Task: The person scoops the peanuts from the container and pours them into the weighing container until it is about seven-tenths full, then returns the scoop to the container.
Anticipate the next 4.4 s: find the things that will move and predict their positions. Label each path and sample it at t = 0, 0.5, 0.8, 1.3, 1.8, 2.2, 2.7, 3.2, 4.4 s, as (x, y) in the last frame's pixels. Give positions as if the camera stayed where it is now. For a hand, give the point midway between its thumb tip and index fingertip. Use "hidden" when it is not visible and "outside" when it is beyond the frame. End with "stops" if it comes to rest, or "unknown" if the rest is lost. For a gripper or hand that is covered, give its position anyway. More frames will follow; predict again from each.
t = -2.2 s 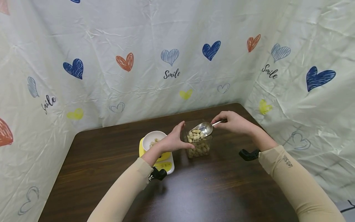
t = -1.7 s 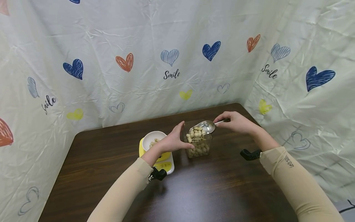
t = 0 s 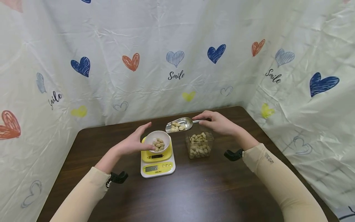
metal scoop: (183, 124) (174, 127) (172, 128) (173, 127) (176, 125) (195, 120) (202, 125) (199, 130) (202, 137)
left hand: (157, 135) (153, 142) (155, 143) (156, 143) (156, 142) (165, 135) (193, 134) (196, 134) unknown
right hand: (201, 121) (191, 123) (188, 123) (189, 120) (193, 118) (212, 115) (217, 118) (210, 123) (212, 129)

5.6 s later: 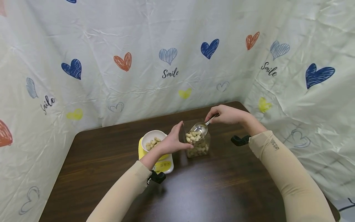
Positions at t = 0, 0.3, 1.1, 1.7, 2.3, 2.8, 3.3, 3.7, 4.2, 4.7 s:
metal scoop: (200, 129) (200, 127) (201, 127) (202, 126) (203, 124) (208, 123) (203, 120) (192, 120) (180, 122) (170, 126)
left hand: (192, 133) (192, 133) (192, 133) (192, 133) (192, 133) (192, 133) (178, 125) (158, 123) (151, 136) (153, 143)
right hand: (212, 122) (213, 120) (213, 119) (216, 119) (218, 117) (224, 117) (220, 115) (210, 115) (198, 116) (186, 119)

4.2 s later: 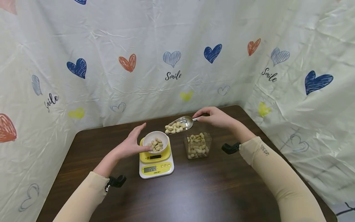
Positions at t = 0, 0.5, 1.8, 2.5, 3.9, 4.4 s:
metal scoop: (183, 123) (173, 127) (190, 118) (202, 127) (197, 139) (198, 137)
left hand: (154, 136) (155, 143) (155, 143) (182, 134) (194, 135) (194, 134)
right hand: (200, 118) (188, 121) (207, 111) (215, 119) (207, 132) (210, 129)

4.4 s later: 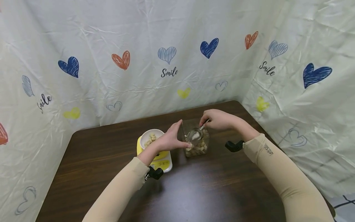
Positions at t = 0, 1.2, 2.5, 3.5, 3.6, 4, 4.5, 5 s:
metal scoop: (195, 134) (200, 128) (191, 123) (169, 122) (168, 122) (167, 121) (174, 118) (191, 111)
left hand: (191, 132) (190, 132) (162, 127) (152, 141) stops
right hand: (207, 127) (216, 121) (208, 117) (185, 115) (184, 115) (183, 114) (192, 111) (210, 105)

